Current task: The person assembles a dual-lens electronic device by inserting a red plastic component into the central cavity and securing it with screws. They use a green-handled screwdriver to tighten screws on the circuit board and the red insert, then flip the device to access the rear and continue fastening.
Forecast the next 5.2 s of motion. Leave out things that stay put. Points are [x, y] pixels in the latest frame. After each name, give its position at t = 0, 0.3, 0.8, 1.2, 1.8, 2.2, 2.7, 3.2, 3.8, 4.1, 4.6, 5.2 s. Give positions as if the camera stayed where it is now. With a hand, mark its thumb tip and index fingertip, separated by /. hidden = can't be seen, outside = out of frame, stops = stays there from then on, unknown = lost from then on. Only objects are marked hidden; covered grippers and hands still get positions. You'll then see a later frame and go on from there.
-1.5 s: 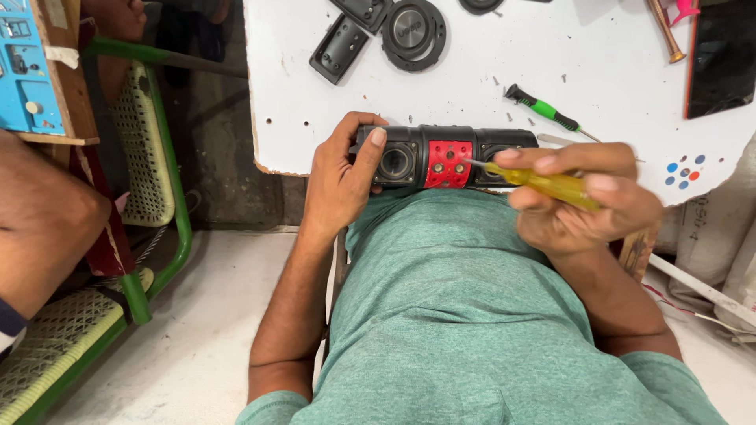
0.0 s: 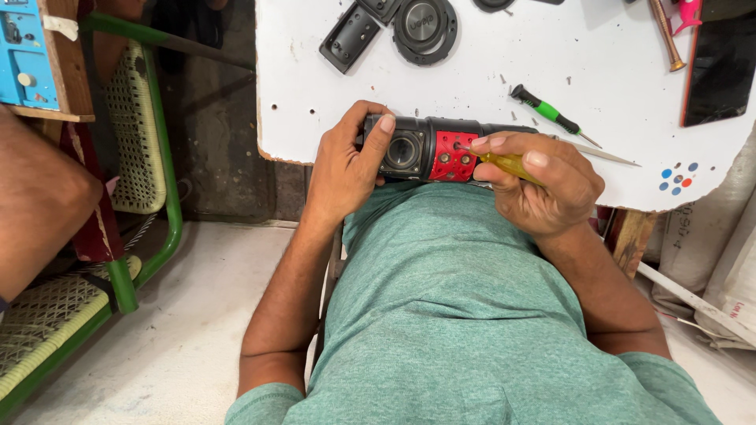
black cylindrical device with red panel: [451, 150] [451, 151] [450, 152] [452, 151] [453, 152] [455, 165] [458, 168] [459, 162] [464, 164] [459, 161] [440, 143] [443, 141]
yellow-handled screwdriver: [510, 164] [507, 164] [507, 166] [510, 165] [652, 115] [600, 150] [570, 173] [567, 168] [572, 167] [568, 169] [541, 172] [505, 168]
left hand: [389, 117]/[393, 123] [388, 118]/[392, 124] [388, 118]/[392, 125] [389, 118]/[393, 125] [391, 125]/[393, 120] [392, 169]/[391, 127] [389, 214]/[389, 173] [391, 212]/[392, 175] [388, 197]/[414, 188] [383, 198]/[402, 145] [379, 134]/[349, 73] [409, 117]/[375, 73]
right hand: [478, 176]/[527, 150] [477, 174]/[525, 148] [476, 177]/[523, 153] [479, 176]/[525, 150] [640, 116]/[741, 79] [555, 173]/[581, 100] [521, 202]/[543, 134] [518, 190]/[539, 127] [514, 188]/[549, 134] [513, 186]/[546, 130] [484, 211]/[521, 139] [476, 218]/[477, 144]

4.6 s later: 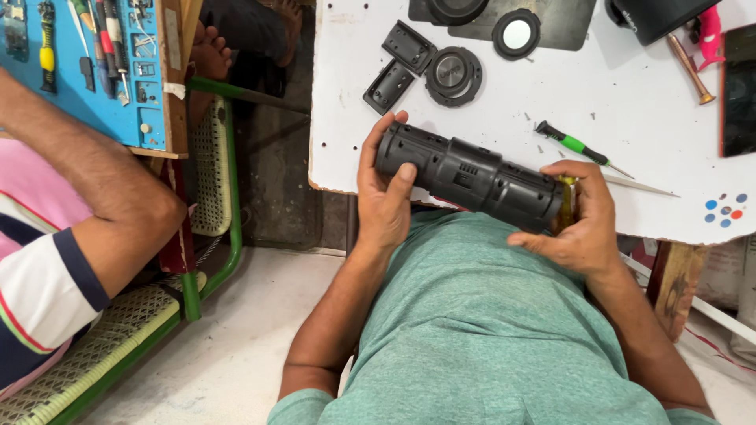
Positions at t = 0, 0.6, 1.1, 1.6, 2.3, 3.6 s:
black cylindrical device with red panel: [469, 176] [471, 175] [468, 167] [484, 176] [468, 167] [464, 169]
yellow-handled screwdriver: [567, 204] [533, 200] [561, 195] [565, 246] hidden [546, 193]
left hand: [413, 168]/[390, 118] [440, 154]/[411, 118] [426, 138]/[402, 106] [421, 165]/[410, 80] [456, 131]/[450, 103] [472, 171]/[410, 90]
right hand: [512, 240]/[548, 173] [505, 246]/[506, 177] [518, 221]/[531, 155] [556, 229]/[503, 182] [479, 238]/[494, 153] [505, 227]/[510, 144]

